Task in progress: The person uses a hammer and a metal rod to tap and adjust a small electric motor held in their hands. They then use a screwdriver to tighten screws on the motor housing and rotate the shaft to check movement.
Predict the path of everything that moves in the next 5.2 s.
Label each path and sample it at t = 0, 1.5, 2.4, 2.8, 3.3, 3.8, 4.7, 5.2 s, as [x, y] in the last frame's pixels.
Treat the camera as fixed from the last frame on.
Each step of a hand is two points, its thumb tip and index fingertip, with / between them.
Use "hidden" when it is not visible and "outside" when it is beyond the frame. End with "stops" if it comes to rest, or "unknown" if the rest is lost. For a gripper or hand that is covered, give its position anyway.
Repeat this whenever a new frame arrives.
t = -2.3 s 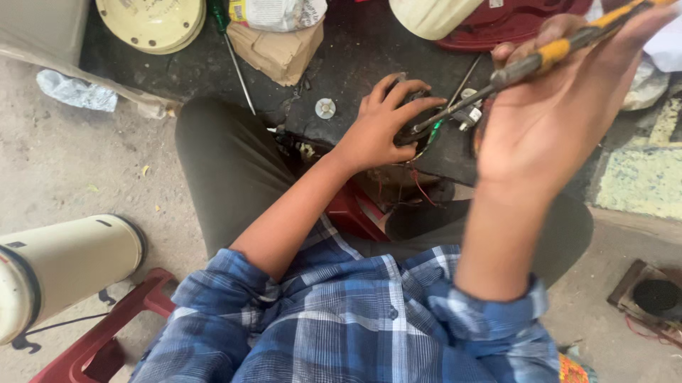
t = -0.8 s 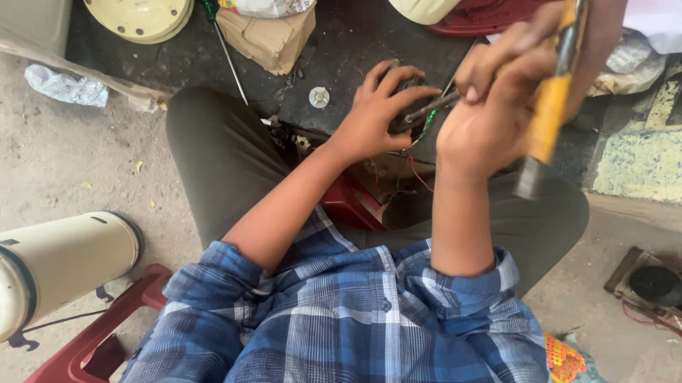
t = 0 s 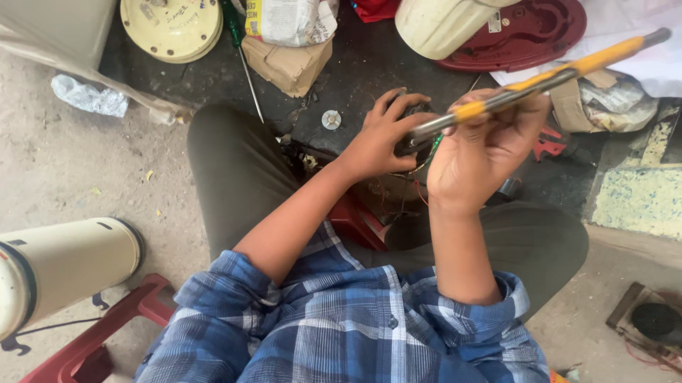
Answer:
yellow T-handle socket wrench: [501, 98] [501, 120] [461, 75] [460, 22] [497, 55] [507, 56] [500, 98] [509, 76]
right hand: [469, 110]/[494, 107] [546, 147]/[541, 107] [476, 124]/[583, 84] [417, 94]/[483, 45] [460, 89]/[450, 75] [471, 93]/[479, 84] [491, 88]/[485, 90] [496, 94]/[478, 89]

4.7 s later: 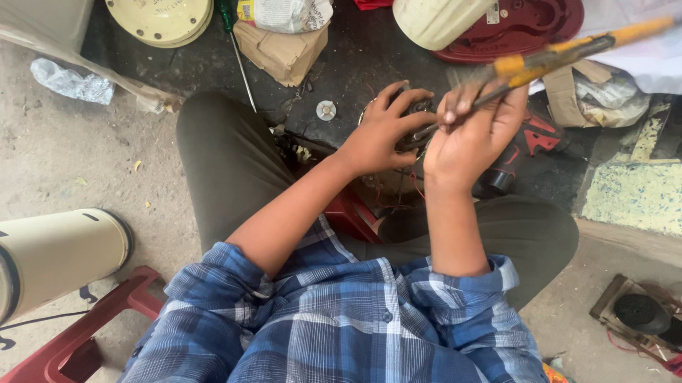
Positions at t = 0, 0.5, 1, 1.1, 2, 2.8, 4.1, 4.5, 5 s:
yellow T-handle socket wrench: [501, 89] [512, 67] [506, 55] [511, 57] [573, 114] [597, 124] [535, 74] [525, 60] [526, 117]
left hand: [409, 158]/[437, 118] [410, 154]/[432, 113] [409, 154]/[433, 112] [409, 154]/[432, 111] [399, 159]/[444, 115] [405, 157]/[440, 96] [391, 152]/[417, 90] [402, 159]/[413, 97] [403, 160]/[406, 97]
right hand: [493, 79]/[486, 81] [498, 84]/[479, 80] [477, 79]/[477, 70] [489, 79]/[473, 69] [576, 105]/[548, 99] [621, 148]/[599, 110] [542, 80]/[516, 41] [545, 74]/[575, 16] [598, 135]/[581, 68]

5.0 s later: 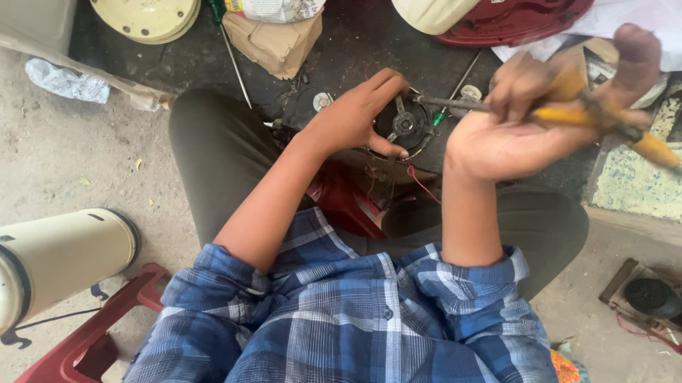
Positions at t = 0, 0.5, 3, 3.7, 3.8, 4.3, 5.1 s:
yellow T-handle socket wrench: [533, 113] [543, 44] [502, 22] [497, 30] [508, 35] [536, 47] [563, 67]
left hand: [402, 157]/[404, 90] [411, 151]/[409, 78] [395, 132]/[401, 77] [400, 129]/[408, 74] [405, 134]/[413, 79] [411, 146]/[420, 86] [408, 154]/[423, 92]
right hand: [613, 132]/[595, 57] [572, 51]/[571, 33] outside outside outside [664, 49]/[599, 37] [635, 88]/[671, 29]

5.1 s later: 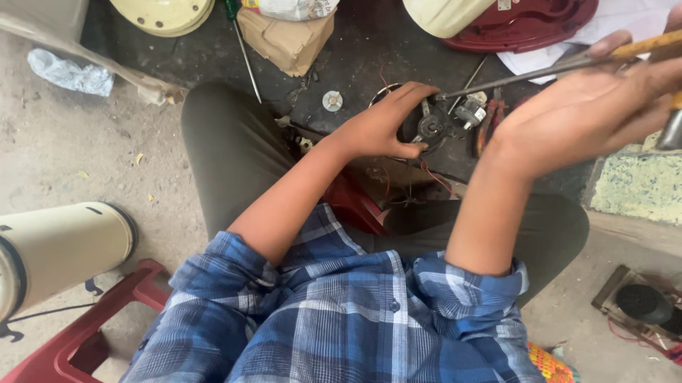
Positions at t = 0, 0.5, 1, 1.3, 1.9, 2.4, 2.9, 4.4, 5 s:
yellow T-handle socket wrench: [581, 64] [577, 68] [574, 70] [549, 103] [567, 65] [573, 84] [532, 62] [569, 70] [588, 82]
right hand: [650, 83]/outside outside [636, 82]/[627, 42] outside/[617, 140] [626, 89]/[611, 60] [634, 102]/[628, 70] [525, 96]/[601, 35] [643, 89]/outside outside/[675, 29]

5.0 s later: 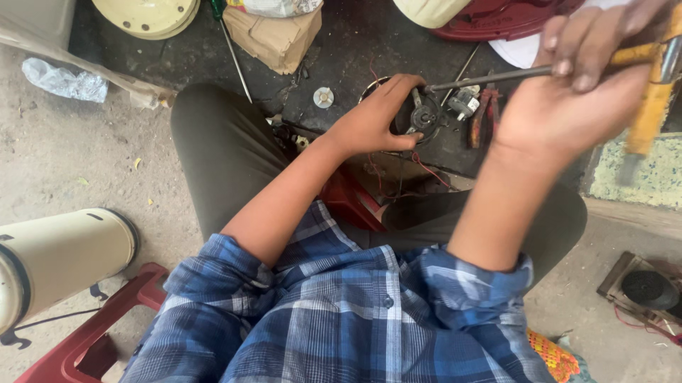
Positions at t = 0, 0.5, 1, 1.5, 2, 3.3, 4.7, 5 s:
yellow T-handle socket wrench: [570, 67] [521, 31] [515, 32] [523, 60] [550, 39] [400, 60] stops
left hand: [416, 139]/[422, 79] [416, 136]/[419, 76] [418, 133]/[419, 73] [416, 134]/[419, 74] [417, 134]/[420, 75] [403, 153]/[415, 69] [393, 144]/[403, 80] [390, 155]/[404, 72]
right hand: [674, 31]/[656, 8] [500, 24]/[518, 25] [549, 23]/[557, 4] [572, 37]/[560, 11] [528, 41]/[507, 30] [425, 131]/[435, 85] [397, 134]/[419, 97] [404, 147]/[423, 95]

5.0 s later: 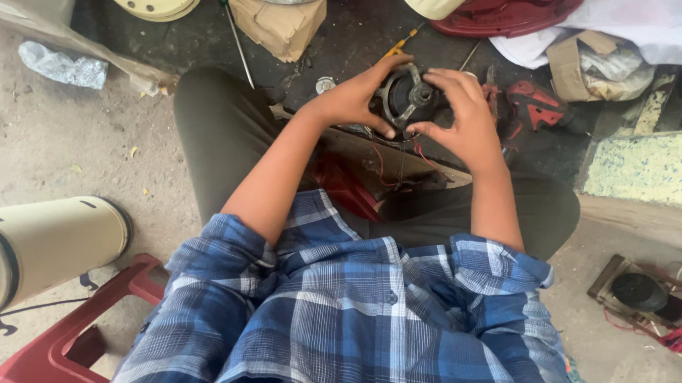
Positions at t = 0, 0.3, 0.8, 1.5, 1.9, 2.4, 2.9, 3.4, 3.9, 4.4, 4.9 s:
long thin metal bolt: hidden hidden hidden hidden hidden hidden hidden hidden hidden [423, 121] [450, 110]
left hand: [392, 139]/[409, 57] [404, 126]/[418, 57] stops
right hand: [407, 130]/[428, 77] [426, 118]/[446, 81] [415, 129]/[424, 117] [419, 131]/[426, 117] [419, 128]/[425, 116] [423, 127]/[425, 114] [420, 128]/[425, 115] [422, 128]/[424, 115] [420, 129]/[428, 116] [420, 129]/[431, 116] [470, 120]/[465, 103]

